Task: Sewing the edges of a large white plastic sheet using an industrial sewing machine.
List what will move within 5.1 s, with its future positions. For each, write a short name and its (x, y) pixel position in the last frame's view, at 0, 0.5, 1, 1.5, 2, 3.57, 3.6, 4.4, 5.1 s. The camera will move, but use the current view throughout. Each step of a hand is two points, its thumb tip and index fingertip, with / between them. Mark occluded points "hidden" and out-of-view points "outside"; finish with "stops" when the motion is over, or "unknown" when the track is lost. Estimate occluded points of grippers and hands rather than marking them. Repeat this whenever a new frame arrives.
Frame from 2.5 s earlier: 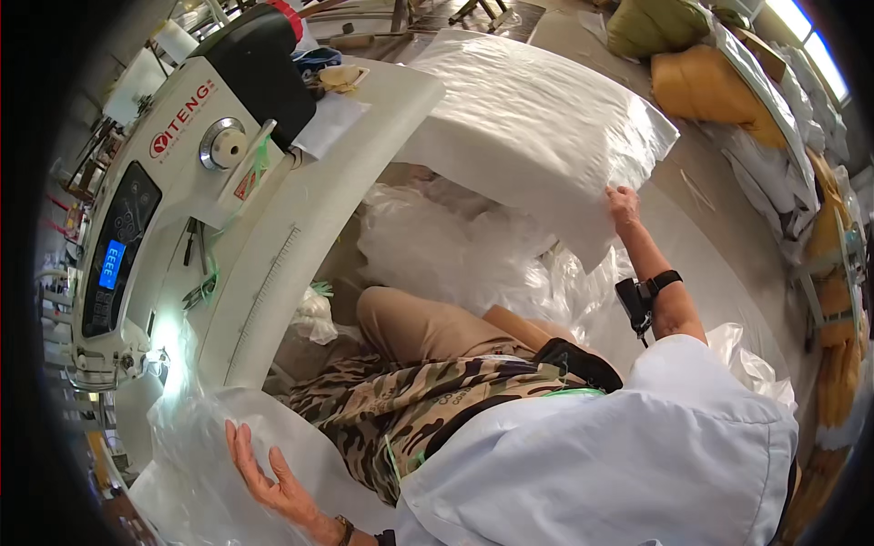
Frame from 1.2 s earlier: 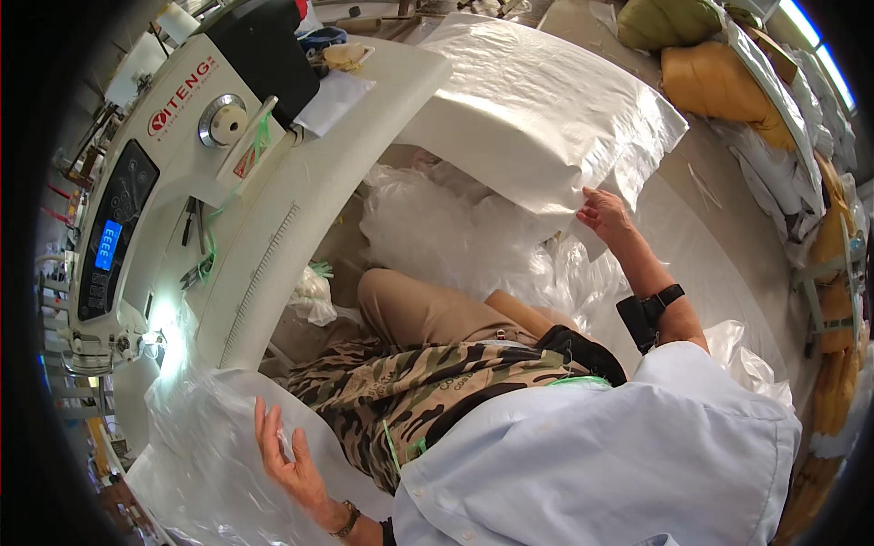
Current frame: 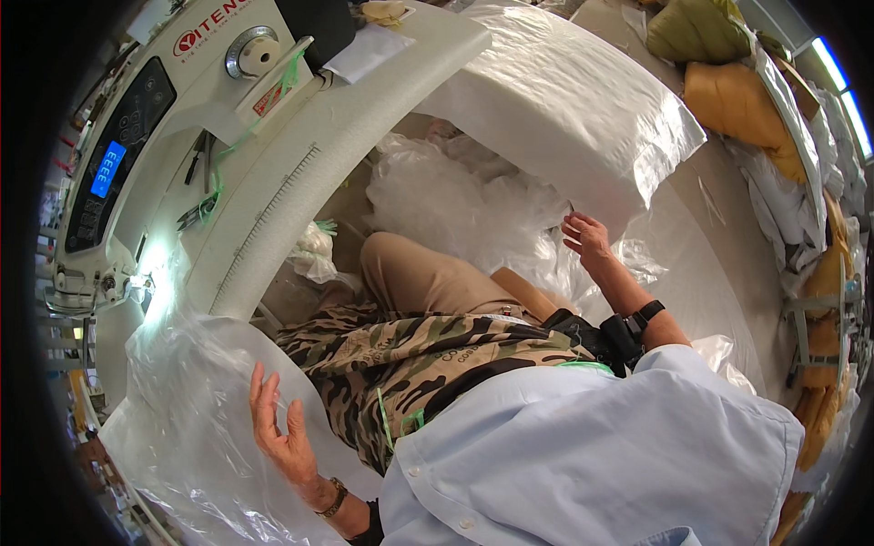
white woven plastic sheet: (567, 102) (567, 102) (567, 102) (570, 98) (579, 77) (574, 86) (544, 82) (267, 258) (242, 232)
right hand: (571, 217)/(568, 214) (564, 208)/(566, 204) (569, 191)/(572, 192) (573, 169)/(572, 174) (616, 103)/(605, 131) (359, 115)/(358, 129) (233, 201)/(277, 199) (457, 80)/(472, 68) outside

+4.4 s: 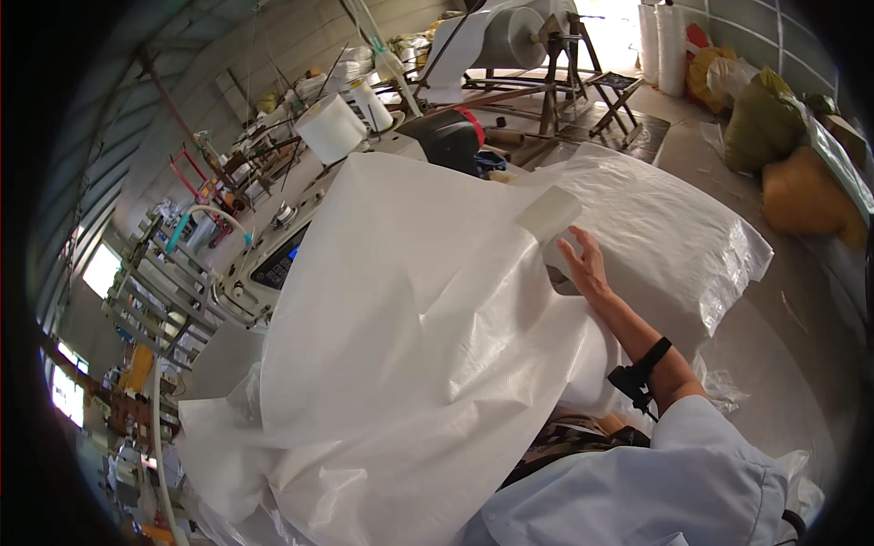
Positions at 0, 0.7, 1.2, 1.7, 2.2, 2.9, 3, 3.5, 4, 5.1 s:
white woven plastic sheet: (417, 348) (404, 328) (298, 320) (276, 475) (316, 470) (309, 486) (305, 492) (312, 505) (309, 493) (291, 519)
clear plastic liner sheet: (225, 444) (225, 444) (225, 444) (225, 444) (225, 444) (225, 444) (225, 444) (213, 444) (212, 450) (203, 472)
left hand: (348, 426)/(315, 422) (265, 486)/(240, 493) (234, 533)/(217, 543) unknown
right hand: (557, 242)/(570, 230) (501, 173)/(495, 162) (437, 103)/(402, 130) (288, 343)/(297, 366) (336, 362)/(350, 362) (332, 359)/(340, 356) (326, 344)/(329, 337) (334, 355)/(334, 341) (333, 354)/(336, 348) (286, 405)/(289, 397)

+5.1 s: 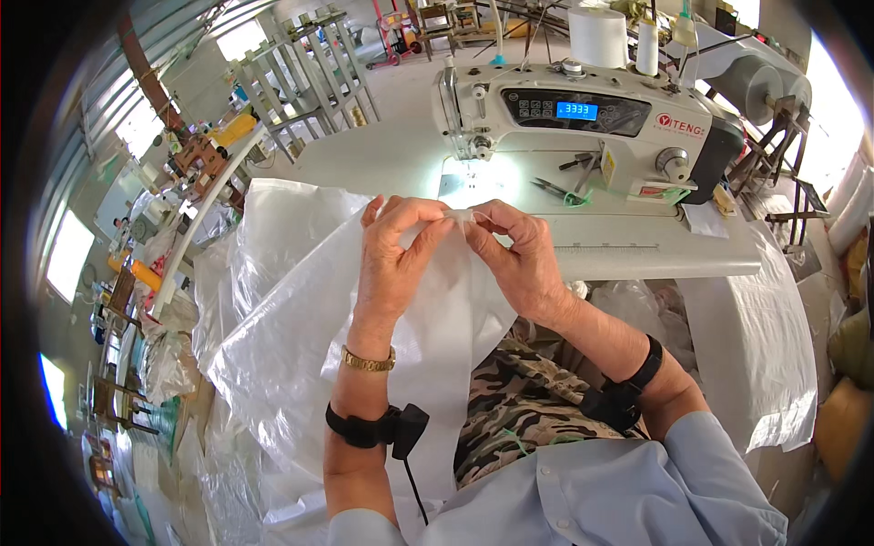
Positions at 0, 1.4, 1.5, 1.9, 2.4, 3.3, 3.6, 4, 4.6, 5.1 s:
white woven plastic sheet: (341, 348) (408, 350) (417, 349) (466, 345) (414, 369) (431, 336) (418, 323) (410, 333) (381, 324) (378, 319)
clear plastic liner sheet: (280, 239) (266, 241) (282, 232) (346, 238) (330, 250) (325, 238) (297, 231) (295, 246) (299, 225) (299, 221)
left hand: (448, 222)/(438, 225) (417, 139)/(405, 158) (430, 174)/(423, 190) (512, 215)/(495, 229) (505, 224)/(496, 246) (503, 186)/(490, 194) (486, 175)/(464, 194) (479, 187)/(456, 201) (481, 193)/(474, 195) (488, 219)/(478, 201)
right hand: (465, 230)/(469, 225) (507, 282)/(491, 299) (510, 280)/(510, 278) (494, 248)/(505, 270) (515, 284)/(520, 232) (493, 220)/(492, 237) (488, 192)/(488, 215) (502, 237)/(493, 197) (494, 203)/(488, 198) (488, 212)/(490, 205)

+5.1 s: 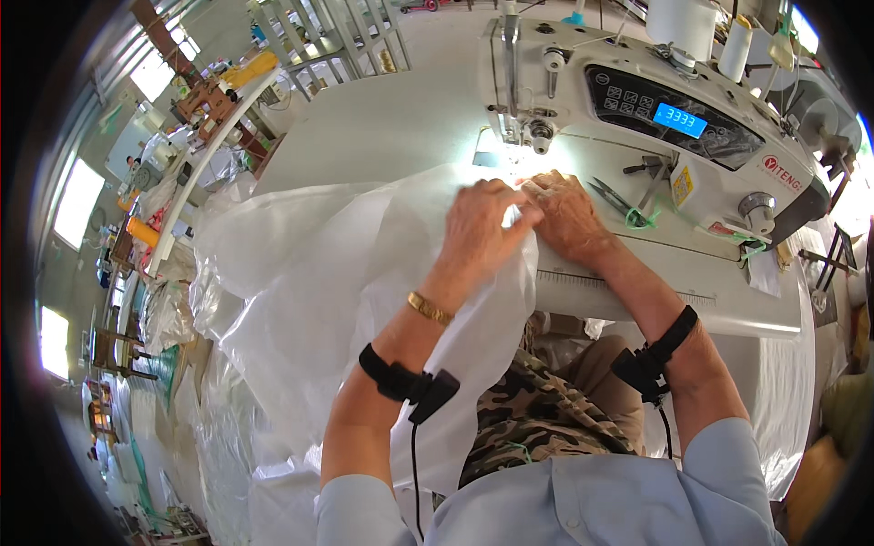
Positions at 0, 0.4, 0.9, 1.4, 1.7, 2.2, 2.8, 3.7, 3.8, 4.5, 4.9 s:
white woven plastic sheet: (376, 328) (364, 317) (369, 313) (376, 301) (372, 303) (371, 312) (364, 316) (387, 319) (399, 310) (415, 337) (385, 332)
clear plastic liner sheet: (266, 232) (259, 236) (261, 230) (261, 224) (257, 226) (254, 238) (252, 233) (241, 265) (248, 251) (534, 352) (552, 338)
left hand: (523, 220)/(514, 193) (516, 232)/(505, 190) (516, 222)/(508, 188) (510, 205)/(497, 178) (508, 208)/(498, 190) (497, 227)/(493, 213) (499, 195)/(490, 184) (377, 220)/(367, 188) (385, 216)/(374, 185) (370, 248)/(365, 216) (505, 380)/(480, 365)
right hand: (524, 207)/(526, 197) (517, 207)/(517, 192) (518, 201)/(518, 187) (526, 166)/(535, 157) (529, 150)/(539, 143) (529, 149)/(539, 141) (526, 185)/(527, 162) (451, 351)/(461, 320) (453, 336)/(458, 313) (576, 395)/(575, 402) (496, 386)/(504, 369)

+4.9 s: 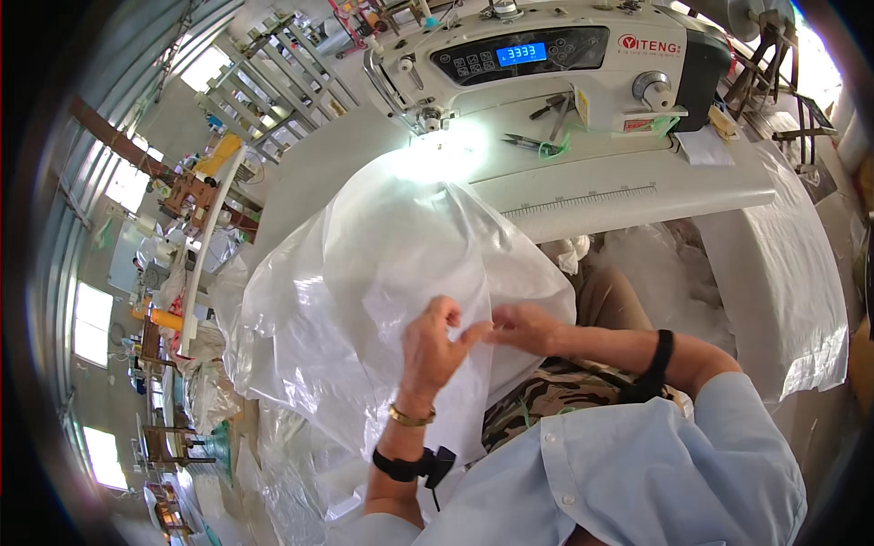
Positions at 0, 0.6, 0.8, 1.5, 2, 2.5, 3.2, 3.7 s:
white woven plastic sheet: (376, 314) (362, 325) (379, 327) (362, 340) (375, 351) (359, 346) (348, 356) (350, 356)
clear plastic liner sheet: (519, 280) (501, 304) (490, 282) (473, 283) (479, 315) (472, 334) (463, 336) (464, 287)
left hand: (484, 325)/(457, 317) (384, 367)/(382, 366) (362, 349)/(357, 350) (318, 326)/(310, 322) (323, 322)/(311, 320) (299, 306)/(287, 305) (300, 301)/(290, 298) (296, 307)/(289, 306)
right hand: (487, 339)/(493, 325) (454, 276)/(460, 271) (416, 294)/(412, 293) (410, 358)/(410, 364) (440, 260)/(418, 237) (418, 301)/(397, 273) (400, 298)/(379, 275) (424, 330)/(433, 323)

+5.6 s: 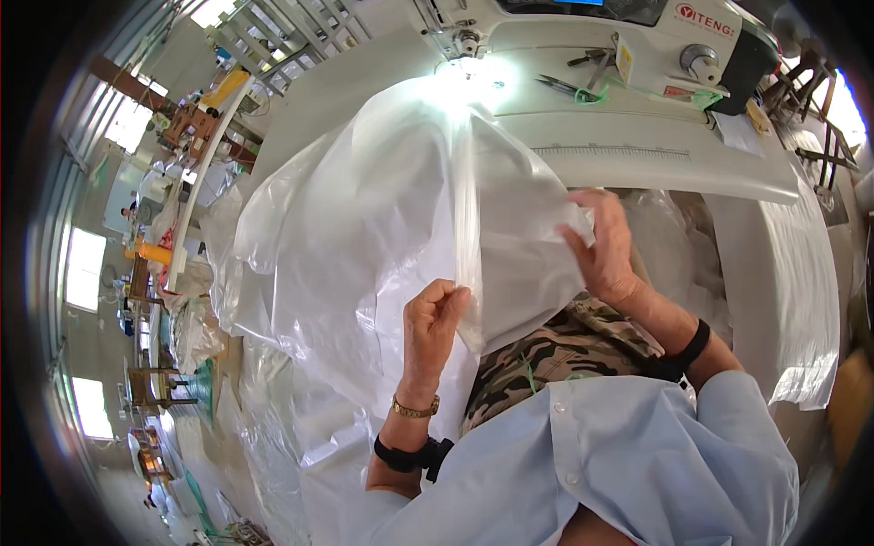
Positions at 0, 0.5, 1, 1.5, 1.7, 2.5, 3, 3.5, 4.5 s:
white woven plastic sheet: (376, 259) (372, 265) (369, 272) (341, 227) (359, 236) (358, 277) (355, 267) (359, 263) (366, 245)
clear plastic liner sheet: (519, 239) (265, 315) (250, 308) (228, 283) (237, 255) (238, 318) (238, 313) (241, 306) (230, 269)
left hand: (466, 287)/(461, 305) (484, 291)/(475, 302) (459, 294)/(457, 304) (417, 269)/(406, 272) (454, 307)/(446, 312) (450, 298)/(448, 281) (436, 282)/(434, 274) (450, 288)/(449, 266) (481, 274)/(474, 278)
right hand: (557, 241)/(567, 218) (495, 320)/(515, 312) (466, 357)/(484, 341) (375, 268)/(361, 256) (376, 276)/(359, 268) (464, 247)/(455, 239) (461, 218)/(459, 206) (474, 196)/(468, 170) (470, 134)/(476, 111)

